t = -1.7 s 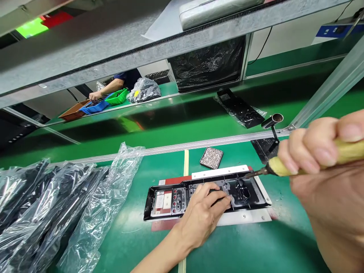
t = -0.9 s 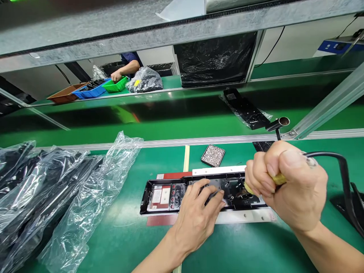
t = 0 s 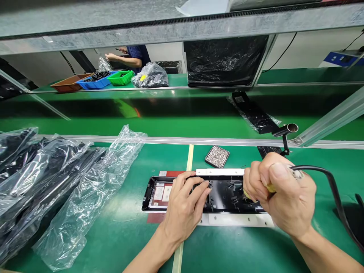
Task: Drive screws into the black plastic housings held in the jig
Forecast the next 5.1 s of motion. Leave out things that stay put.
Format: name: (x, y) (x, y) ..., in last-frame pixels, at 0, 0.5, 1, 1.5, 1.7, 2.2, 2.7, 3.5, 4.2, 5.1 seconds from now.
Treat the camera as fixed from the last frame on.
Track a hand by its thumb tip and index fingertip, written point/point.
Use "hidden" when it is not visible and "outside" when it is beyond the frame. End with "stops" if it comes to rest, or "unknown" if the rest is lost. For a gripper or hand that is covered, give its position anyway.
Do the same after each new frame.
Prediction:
left hand: (205, 189)/(211, 183) (205, 187)/(210, 182) (204, 188)/(210, 182) (206, 188)/(211, 185) (207, 177)/(210, 177) (211, 153)/(213, 160) (223, 153)/(224, 158) (236, 180)/(234, 186) (237, 185)/(235, 186) (221, 168)/(226, 170)
right hand: (271, 160)/(270, 188) (272, 164)/(271, 192) (271, 162)/(273, 192) (271, 165)/(271, 193) (271, 168)/(270, 192) (275, 164)/(271, 190) (278, 164)/(272, 188) (274, 164)/(271, 183) (273, 163)/(273, 184) (273, 166)/(270, 187)

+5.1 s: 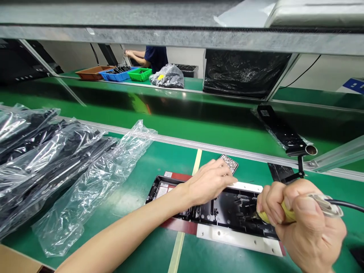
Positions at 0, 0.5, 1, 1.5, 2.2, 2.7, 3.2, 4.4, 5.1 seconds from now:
left hand: (229, 180)/(233, 183) (228, 164)/(227, 170) (227, 163)/(229, 168) (218, 211)/(219, 212) (209, 215)/(219, 213) (219, 176)/(218, 179) (221, 164)/(222, 169) (213, 193)/(218, 197) (211, 197)/(218, 196)
right hand: (297, 191)/(290, 213) (296, 191)/(288, 214) (295, 192)/(290, 212) (289, 189)/(288, 206) (294, 192)/(290, 205) (289, 189)/(285, 209) (293, 190)/(286, 207) (285, 189)/(285, 204) (287, 188)/(286, 204)

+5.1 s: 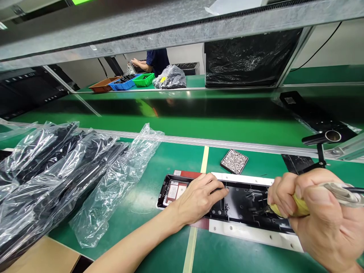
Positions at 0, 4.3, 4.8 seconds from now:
yellow-handled soldering iron: (299, 206) (270, 195) (291, 202)
left hand: (221, 193)/(229, 192) outside/(329, 207) (352, 216)/(310, 213)
right hand: (302, 179)/(301, 197) (229, 185)/(254, 198) unknown

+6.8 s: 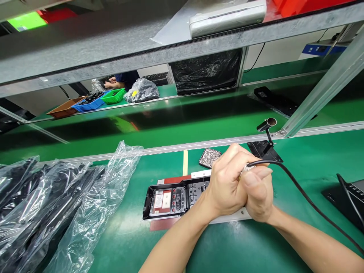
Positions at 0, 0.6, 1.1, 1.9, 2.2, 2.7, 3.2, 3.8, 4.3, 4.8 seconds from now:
left hand: (274, 176)/(271, 169) (266, 171)/(270, 169) (278, 180)/(271, 170) (276, 178)/(272, 169) (277, 178)/(272, 170) (278, 180)/(271, 170) (276, 178)/(270, 171) (278, 180)/(272, 171) (272, 175)/(271, 172) (277, 179)/(271, 171)

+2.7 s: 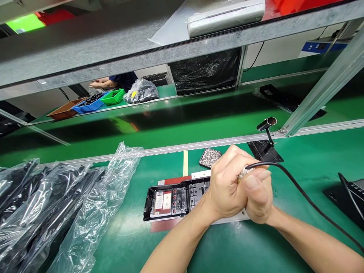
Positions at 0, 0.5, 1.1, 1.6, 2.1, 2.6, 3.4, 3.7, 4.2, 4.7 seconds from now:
left hand: (279, 182)/(271, 171) (276, 179)/(270, 172) (278, 181)/(272, 172) (272, 176)/(271, 173) (277, 180)/(271, 172) stops
right hand: (243, 174)/(239, 189) (243, 176)/(238, 193) (243, 176)/(238, 193) (243, 176)/(240, 192) (243, 177)/(242, 194) (244, 178)/(244, 195) (242, 177)/(235, 187) (244, 177)/(236, 185) (243, 177)/(237, 192) (244, 177)/(237, 188)

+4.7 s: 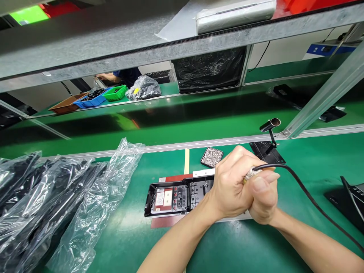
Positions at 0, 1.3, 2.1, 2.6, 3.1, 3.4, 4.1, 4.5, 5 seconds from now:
yellow-handled soldering iron: (246, 179) (255, 180) (248, 184) (246, 183) stops
left hand: (284, 181)/(276, 174) (277, 176)/(278, 168) (191, 173)/(190, 166) (195, 177)/(194, 174) (195, 177)/(195, 174) (194, 177)/(195, 175) (194, 177)/(192, 172) (200, 184)/(194, 191) (203, 188)/(195, 195)
right hand: (249, 176)/(240, 188) (258, 176)/(258, 192) (243, 162)/(256, 185) (245, 161)/(259, 185) (242, 163)/(255, 187) (244, 165)/(255, 188) (243, 165)/(257, 188) (242, 164)/(257, 188) (244, 165)/(259, 190)

